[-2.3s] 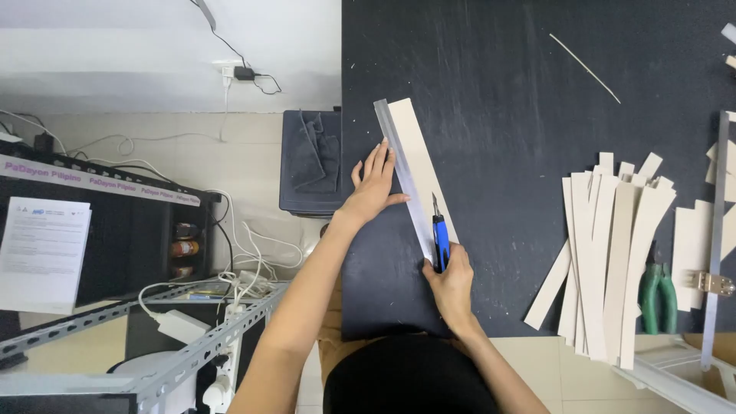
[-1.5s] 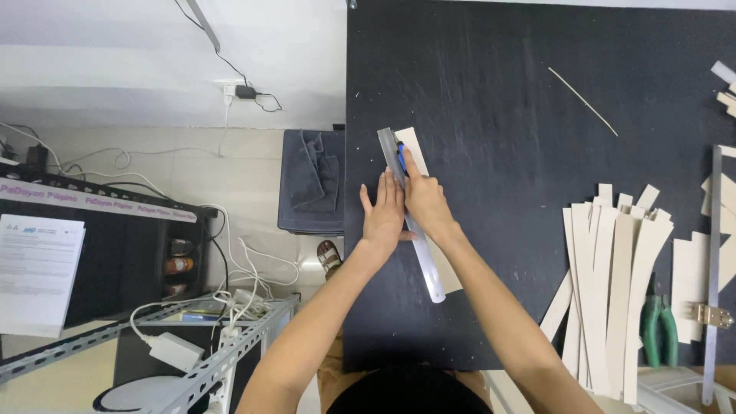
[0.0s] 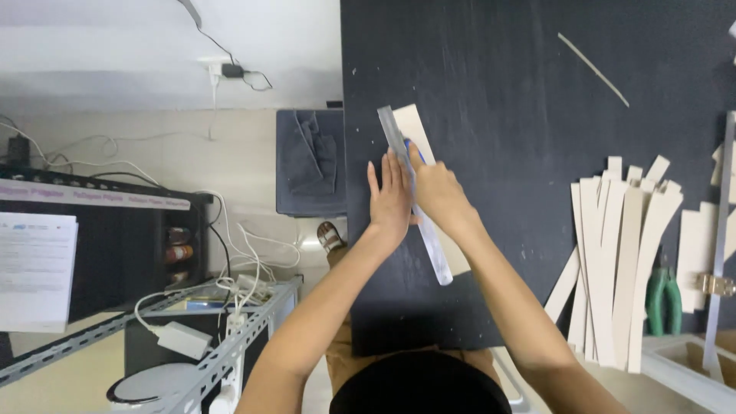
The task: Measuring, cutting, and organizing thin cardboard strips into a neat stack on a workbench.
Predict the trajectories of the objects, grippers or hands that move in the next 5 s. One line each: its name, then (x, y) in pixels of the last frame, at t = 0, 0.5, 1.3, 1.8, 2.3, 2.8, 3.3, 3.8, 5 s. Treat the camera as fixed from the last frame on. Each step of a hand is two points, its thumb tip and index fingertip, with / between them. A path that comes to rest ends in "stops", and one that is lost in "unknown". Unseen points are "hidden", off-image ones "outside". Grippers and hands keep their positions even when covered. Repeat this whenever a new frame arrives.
steel ruler: (415, 195) (414, 197) (413, 196) (413, 197) (341, 223) (411, 204) (430, 196) stops
blue utility knife: (413, 161) (462, 250) (444, 232) (485, 270) (407, 203) (673, 278) (470, 230) (458, 244) (474, 243)
narrow cardboard strip: hidden hidden hidden hidden (386, 202) (602, 267) hidden hidden hidden
left hand: (417, 223)/(402, 163) (417, 224)/(400, 165) (416, 225)/(400, 165) (427, 218)/(395, 165) (356, 232)/(338, 224) (419, 214)/(410, 207) (438, 204)/(419, 183) (439, 206)/(423, 160) (440, 225)/(420, 162)
right hand: (417, 181)/(411, 147) (480, 276)/(463, 250) (448, 270)/(437, 223) (478, 305)/(491, 288) (415, 239)/(419, 223) (627, 302)/(651, 300) (448, 258)/(469, 244) (448, 268)/(457, 259) (448, 270)/(467, 263)

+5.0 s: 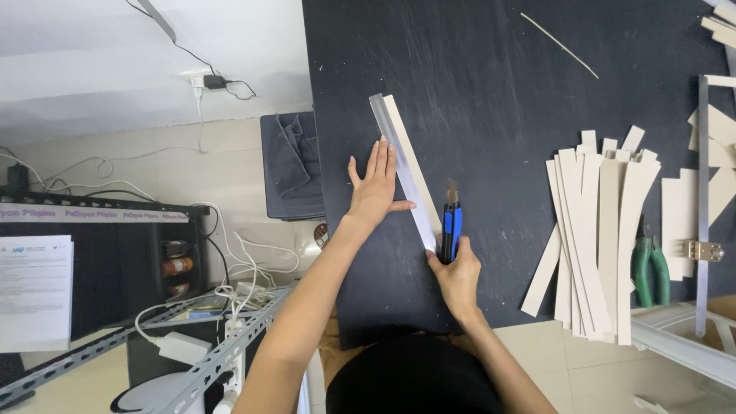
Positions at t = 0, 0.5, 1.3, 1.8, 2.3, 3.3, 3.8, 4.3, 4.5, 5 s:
blue utility knife: (451, 225) (450, 229) (447, 228) (395, 130) (441, 228) (397, 129) (453, 221) (389, 107) (391, 118) (435, 220)
right hand: (427, 254)/(445, 246) (427, 257)/(445, 250) (430, 257)/(447, 251) (395, 146)/(389, 114) (442, 258)/(429, 215) (390, 158)/(394, 125) (470, 247)/(455, 213) (391, 129)/(384, 97) (387, 149)/(387, 112) (444, 258)/(429, 216)

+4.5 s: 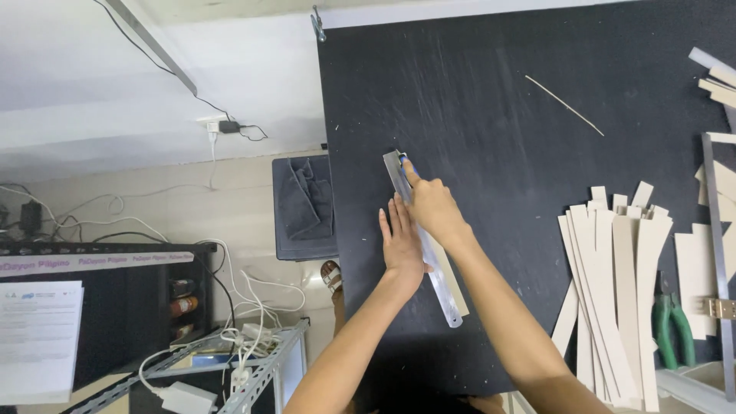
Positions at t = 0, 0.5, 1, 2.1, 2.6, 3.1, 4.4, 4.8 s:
steel ruler: (422, 239) (420, 236) (421, 235) (366, 271) stops
blue utility knife: (408, 173) (453, 274) (475, 234) (645, 324) (512, 294) (515, 348) stops
wide cardboard strip: (443, 255) (443, 255) (443, 255) (501, 262) (519, 342) outside hidden hidden
bundle of cardboard strips: (608, 296) (608, 296) (608, 296) (608, 296) (608, 296) (610, 288) (574, 295) (608, 303)
left hand: (427, 272)/(408, 207) (426, 268)/(407, 205) (439, 249)/(402, 199) (422, 226)/(401, 189) (420, 249)/(416, 251) (370, 312)/(371, 309) (576, 287)/(540, 267) (611, 303)/(566, 278)
right hand: (405, 203)/(404, 167) (465, 315)/(448, 270) (461, 269)/(482, 261) (629, 348)/(654, 335) (508, 319)/(530, 304) (555, 313)/(647, 315) (604, 280)/(610, 278) (664, 292)/(631, 284)

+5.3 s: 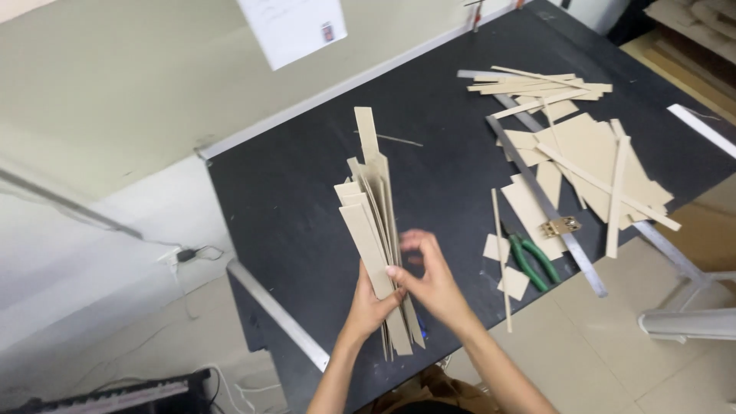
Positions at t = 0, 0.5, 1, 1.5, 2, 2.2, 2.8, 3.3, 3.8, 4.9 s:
bundle of cardboard strips: (378, 251) (372, 299) (388, 294) (386, 292) (378, 298) (378, 302) (384, 300) (382, 300) (368, 287) (354, 291)
left hand: (404, 286)/(382, 248) (392, 333)/(345, 285) (383, 337)/(374, 290) (386, 329)/(363, 284) (376, 331)/(366, 292) (376, 329)/(360, 300) (365, 336)/(357, 307) (359, 324)/(349, 299) (356, 311)/(346, 300) (353, 305)/(334, 293)
right hand: (391, 269)/(399, 250) (338, 354)/(350, 270) (378, 376)/(366, 248) (359, 289)/(363, 258) (352, 349)/(355, 259) (350, 382)/(368, 259) (352, 313)/(365, 275) (349, 306)/(375, 272) (338, 285)/(366, 255) (326, 306)/(379, 231)

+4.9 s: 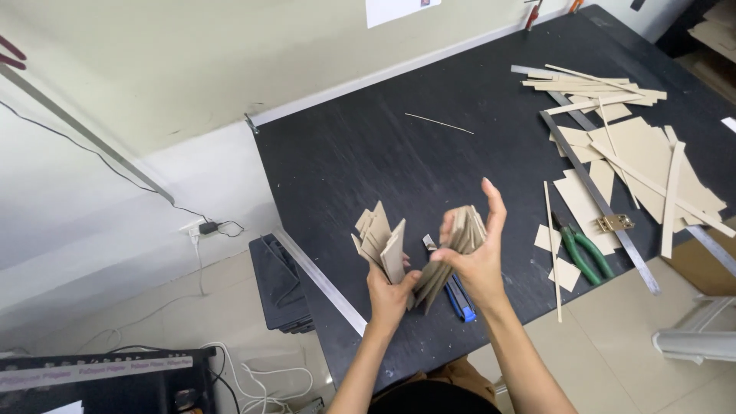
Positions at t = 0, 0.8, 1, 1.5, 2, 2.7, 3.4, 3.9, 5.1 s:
bundle of cardboard strips: (419, 258) (437, 258) (445, 260) (443, 256) (437, 259) (430, 247) (431, 237) (444, 226) (437, 252)
left hand: (421, 269)/(397, 259) (411, 276)/(420, 254) (411, 270)/(415, 245) (453, 286)/(423, 240) (440, 294)/(420, 245) (430, 286)/(420, 253) (422, 280)/(415, 256) (431, 273)/(416, 254) (439, 296)/(423, 255)
right hand: (424, 253)/(483, 183) (415, 268)/(438, 207) (427, 258)/(444, 217) (418, 265)/(435, 218) (413, 293)/(416, 221) (412, 275)/(421, 241) (415, 255)/(429, 226) (422, 244)/(440, 224) (423, 269)/(426, 238)

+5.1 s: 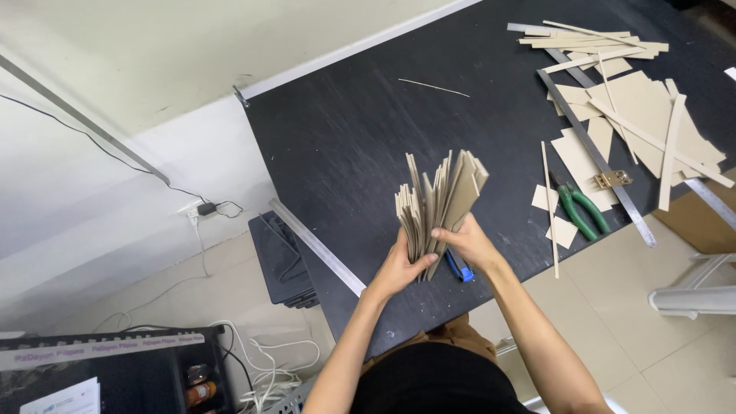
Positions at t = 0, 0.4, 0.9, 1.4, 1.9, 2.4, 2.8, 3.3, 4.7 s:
bundle of cardboard strips: (434, 213) (422, 211) (416, 210) (422, 212) (421, 219) (427, 222) (435, 228) (447, 235) (438, 232)
left hand: (437, 255)/(420, 217) (428, 246)/(419, 227) (421, 246)/(412, 231) (423, 243)/(411, 224) (430, 253)/(417, 227) (439, 266)/(428, 242) (441, 272)/(428, 238) (441, 268)/(430, 252) (428, 287)/(428, 237)
right hand: (420, 229)/(423, 200) (421, 233)/(427, 197) (430, 215)/(431, 197) (422, 222)/(431, 209) (427, 225)/(423, 200) (431, 264)/(423, 179) (421, 236)/(436, 188) (435, 235)/(448, 197) (416, 233)/(421, 198)

